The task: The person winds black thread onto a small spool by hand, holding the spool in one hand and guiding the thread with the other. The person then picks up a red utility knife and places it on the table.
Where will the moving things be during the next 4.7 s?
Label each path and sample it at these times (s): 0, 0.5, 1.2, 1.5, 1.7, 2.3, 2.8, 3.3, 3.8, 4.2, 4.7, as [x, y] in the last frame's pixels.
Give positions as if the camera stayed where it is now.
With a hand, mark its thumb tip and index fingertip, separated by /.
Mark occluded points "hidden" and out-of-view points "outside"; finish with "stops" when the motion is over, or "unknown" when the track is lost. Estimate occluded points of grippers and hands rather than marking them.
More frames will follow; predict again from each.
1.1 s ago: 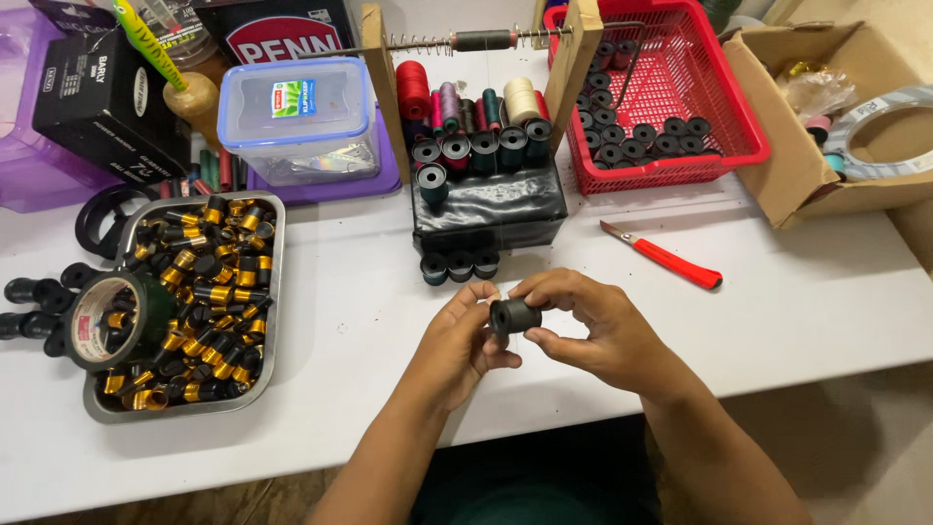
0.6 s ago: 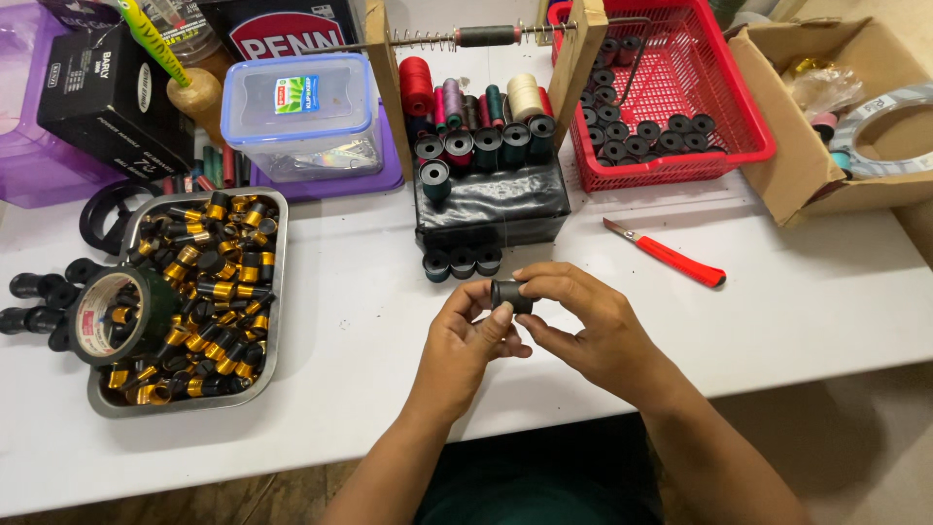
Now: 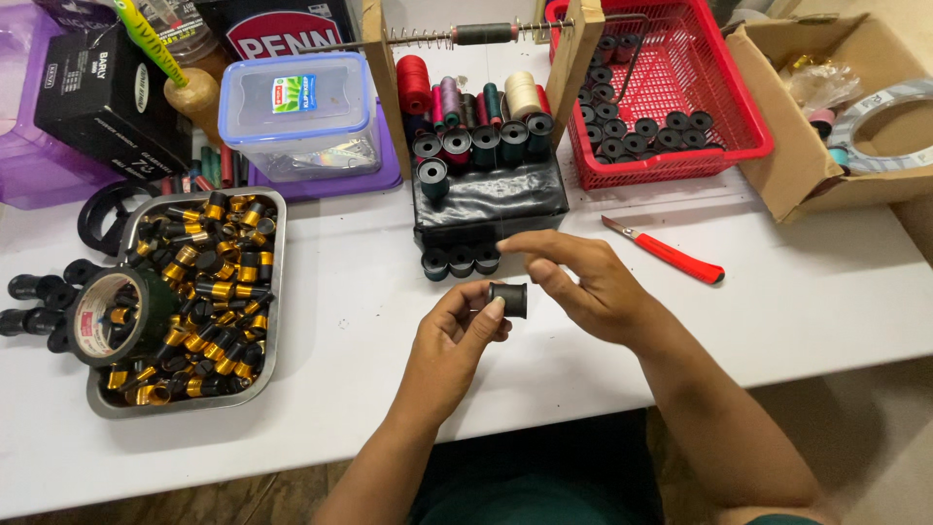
small black thread spool: [507, 300] [500, 296] [498, 289] [501, 296] [500, 301] [497, 302] [514, 314] [537, 335] [523, 353] [509, 340] [514, 337]
red utility knife: [666, 252] [666, 252] [666, 252] [666, 252] [666, 252] [666, 252] [666, 252] [666, 252] [666, 252] [657, 246] [614, 289]
left hand: [497, 305]/[503, 289] [494, 298]/[494, 280] [496, 293]/[490, 270] [497, 298]/[494, 277] [494, 299]/[493, 279] [497, 309]/[489, 288] [507, 323]/[506, 301] [534, 352]/[533, 323] [517, 360]/[524, 337] [508, 356]/[507, 331] [514, 351]/[512, 326]
right hand: [535, 257]/[499, 239] [472, 252]/[525, 261] [475, 246]/[522, 262] [490, 197]/[537, 221] [503, 159]/[546, 195] [509, 122]/[557, 157] [515, 119]/[568, 160] [514, 126]/[566, 160] [670, 126]/[684, 75] [661, 284]/[675, 250] [637, 313]/[635, 294]

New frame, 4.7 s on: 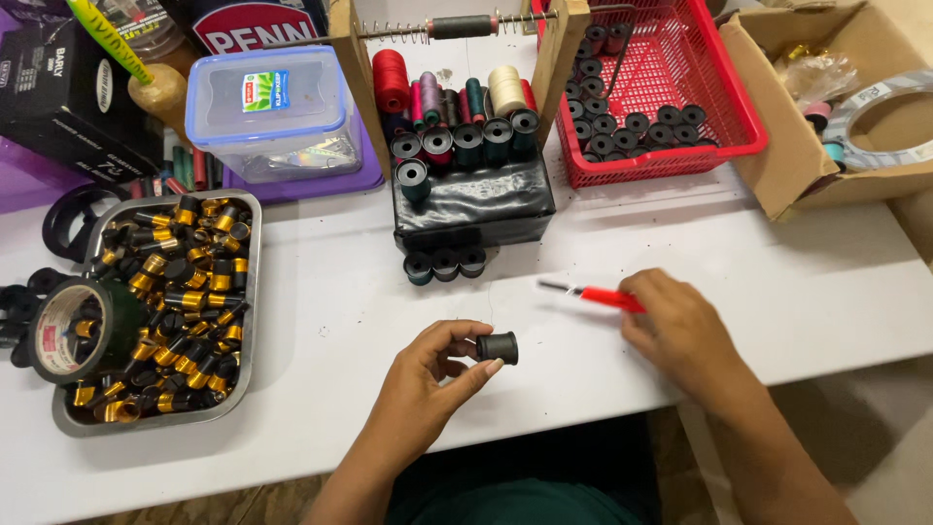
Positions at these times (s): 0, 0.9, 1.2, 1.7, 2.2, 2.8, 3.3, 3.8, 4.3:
small black thread spool: [497, 349] [524, 342] [520, 338] [513, 346] [464, 368] [437, 213] hidden hidden hidden
red utility knife: [601, 296] [575, 314] [579, 308] [668, 267] [637, 261] [624, 254] stops
left hand: [496, 363]/[494, 336] [521, 355]/[532, 329] [517, 348]/[521, 323] [512, 360]/[507, 303] [460, 389]/[450, 335] [441, 231]/[427, 193] [480, 269]/[487, 245] [490, 275]/[503, 262] [497, 262]/[502, 266]
right hand: [626, 317]/[623, 297] [613, 318]/[607, 302] [619, 312]/[612, 299] [696, 288]/[695, 263] [665, 285]/[659, 267] [644, 270]/[642, 252] stops

